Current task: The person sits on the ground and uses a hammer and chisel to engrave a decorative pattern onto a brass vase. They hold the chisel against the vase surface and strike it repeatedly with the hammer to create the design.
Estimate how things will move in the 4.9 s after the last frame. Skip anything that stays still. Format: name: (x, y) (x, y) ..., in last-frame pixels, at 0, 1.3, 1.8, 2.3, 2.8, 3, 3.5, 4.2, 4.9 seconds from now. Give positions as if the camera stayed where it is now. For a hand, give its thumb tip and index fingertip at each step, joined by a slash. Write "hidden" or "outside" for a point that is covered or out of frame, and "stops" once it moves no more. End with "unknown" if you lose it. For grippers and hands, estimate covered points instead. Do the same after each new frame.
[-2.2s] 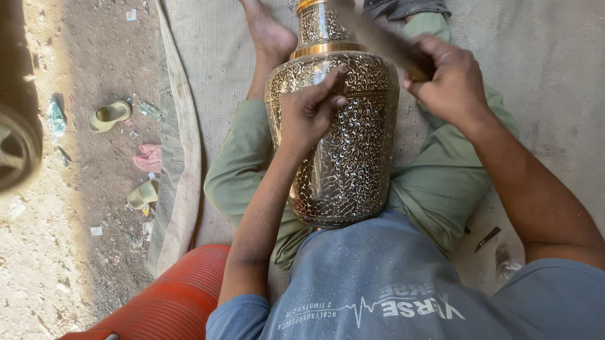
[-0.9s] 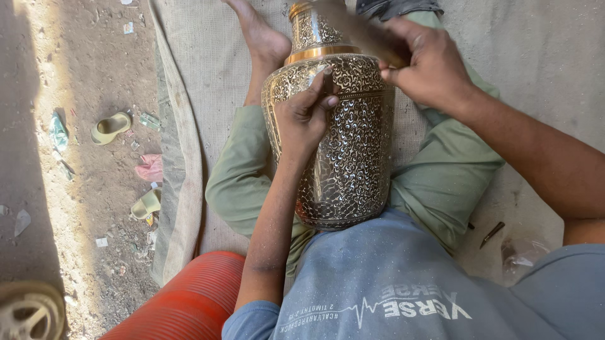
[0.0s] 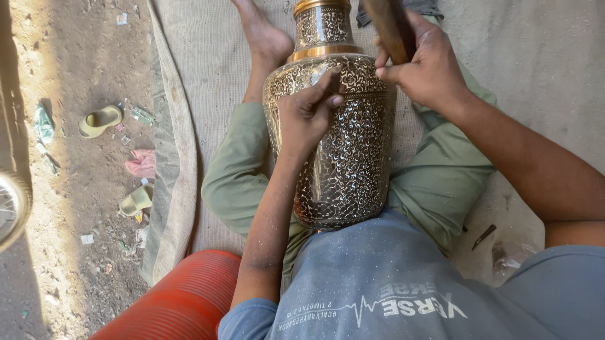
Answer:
wooden mallet stick: (393, 30) (386, 48) (380, 10) (370, 23) (371, 44) (368, 47) (382, 38) (392, 15) (376, 33)
small metal chisel: (335, 80) (328, 76) (328, 74) (323, 78) (324, 79) (324, 78) (318, 72) (325, 69) (318, 71)
left hand: (340, 96)/(337, 70) (333, 90)/(325, 62) (334, 89)/(326, 62) (333, 89)/(320, 61) (334, 89)/(321, 63) (332, 88)/(321, 63) (331, 85)/(318, 59) (335, 82)/(323, 55) (329, 81)/(319, 58)
right hand: (383, 70)/(376, 49) (411, 57)/(394, 45) (394, 48)/(379, 23) (389, 47)/(375, 17) (385, 50)/(366, 24) (381, 55)/(362, 35) (405, 45)/(387, 35) (408, 25)/(386, 7) (382, 38)/(369, 19)

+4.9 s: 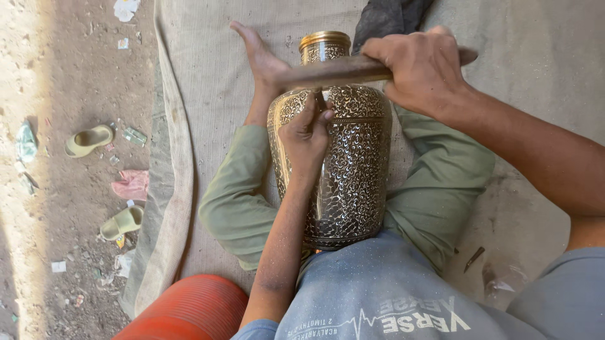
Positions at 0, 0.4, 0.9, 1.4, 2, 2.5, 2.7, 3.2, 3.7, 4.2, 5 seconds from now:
engraved brass vase: (330, 151) (330, 151) (330, 151) (332, 166) (346, 182) (346, 181) (346, 181) (340, 182) (337, 173) (333, 158) (335, 164)
wooden mallet stick: (373, 68) (369, 72) (340, 62) (336, 41) outside outside outside (570, 308) outside (477, 146) (524, 172)
small metal chisel: (320, 99) (317, 103) (315, 99) (312, 102) (325, 102) (351, 102) (350, 107) (351, 109) (354, 104) (352, 87) (362, 96)
left hand: (329, 109)/(320, 88) (324, 110)/(317, 87) (324, 108)/(315, 83) (323, 103)/(318, 78) (345, 96)/(339, 63) (371, 98)/(382, 79) (373, 99)/(384, 87) (373, 100)/(388, 85) (371, 98)/(385, 83) (359, 91)/(364, 62) (375, 92)/(383, 60)
right hand: (379, 72)/(368, 56) (374, 73)/(362, 62) (365, 79)/(344, 61) (359, 79)/(350, 55) (584, 146)/outside outside outside (603, 295)/outside (587, 221)/outside (433, 146)/(452, 147) (493, 153)/(500, 156)

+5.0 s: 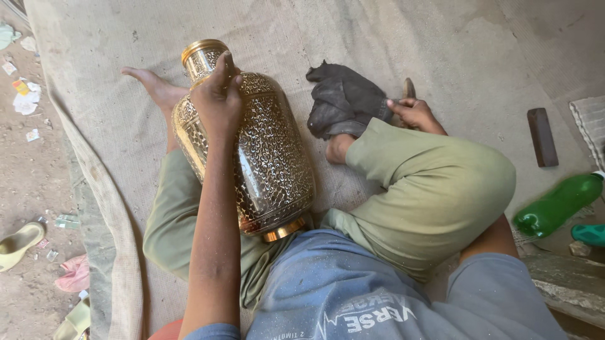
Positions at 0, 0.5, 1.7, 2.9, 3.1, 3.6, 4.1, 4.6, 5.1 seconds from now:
wooden mallet stick: (409, 98) (499, 86) (305, 118) (296, 76) (293, 77) (298, 81) (283, 83) (296, 89) (279, 86)
small metal chisel: (229, 68) (186, 59) (250, 87) (235, 89) (233, 90) stops
left hand: (239, 60)/(230, 29) (205, 47)/(178, 17) (249, 109)/(249, 76) (240, 105)/(239, 83) (237, 106)/(236, 90) stops
right hand: (377, 92)/(389, 95) (450, 54)/(454, 46) (311, 138)/(313, 111) (296, 91)/(296, 73) (296, 91)/(296, 77) (291, 95)/(294, 80) (292, 98)/(294, 92) (290, 101)/(293, 94) (288, 101)/(286, 90)

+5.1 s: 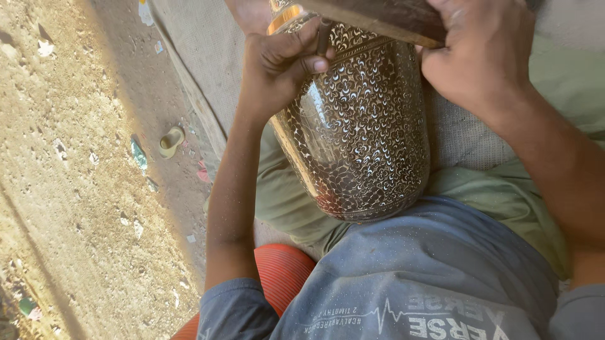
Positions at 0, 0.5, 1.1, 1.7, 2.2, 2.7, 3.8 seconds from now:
engraved brass vase: (348, 99) (345, 102) (356, 113) stops
wooden mallet stick: (406, 17) (434, 60) (427, 76) (409, 86) (463, 89) (424, 88) (489, 72)
small metal chisel: (323, 36) (316, 75) (329, 79) (329, 82) (334, 82) (330, 83) (341, 80)
left hand: (330, 59)/(334, 29) (321, 91)/(320, 59) (326, 96)/(328, 70) (325, 97)/(332, 75) (322, 95)/(330, 79) (321, 96)/(327, 87) (331, 92)/(337, 76)
right hand: (418, 43)/(418, 25) (421, 93)/(440, 54) (434, 96)/(439, 73) (419, 104)/(419, 78) (422, 107)/(423, 83) (432, 106)/(430, 79) (461, 96)/(463, 67)

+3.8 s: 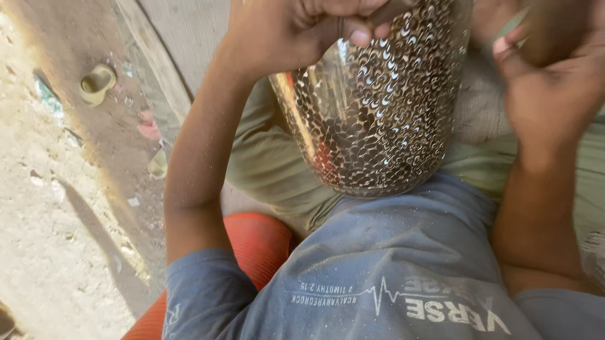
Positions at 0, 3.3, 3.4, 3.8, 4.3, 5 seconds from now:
wooden mallet stick: (558, 28) (511, 56) (527, 70) (499, 76) (480, 58) (543, 51)
small metal chisel: (388, 12) hidden hidden (371, 117) (372, 123) (371, 122)
right hand: (507, 57)/(530, 17) (505, 87)/(526, 64) (487, 99)/(521, 77) (478, 118)/(520, 85) (525, 74)/(498, 53) (504, 79)/(497, 70)

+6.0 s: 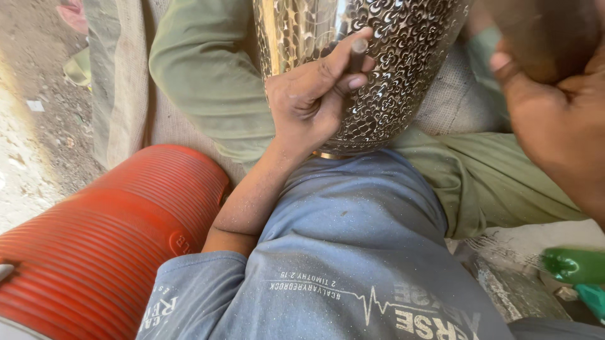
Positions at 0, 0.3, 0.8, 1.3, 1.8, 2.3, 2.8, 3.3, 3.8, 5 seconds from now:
wooden mallet stick: (546, 38) (493, 12) outside outside outside (501, 9) outside (491, 30) outside outside
small metal chisel: (357, 56) (358, 55) (358, 46) (339, 77) (341, 77) (343, 83) (344, 80) (348, 81) (337, 76) (330, 74)
left hand: (353, 71)/(359, 35) (351, 70)/(358, 36) (359, 64)/(349, 25) (339, 83)/(328, 54) (343, 85)/(334, 64) (347, 84)/(332, 57) (343, 89)/(333, 61) (342, 93)/(337, 61) (339, 86)/(326, 58) (330, 83)/(313, 54)
right hand: (511, 76)/(514, 48) (544, 54)/(546, 32) (555, 22)/(566, 21) (562, 13)/(563, 8) (570, 18)/(562, 14) (556, 16)/(545, 3) (548, 42)/(539, 36) (532, 68)/(524, 55) (542, 38)/(532, 6) outside

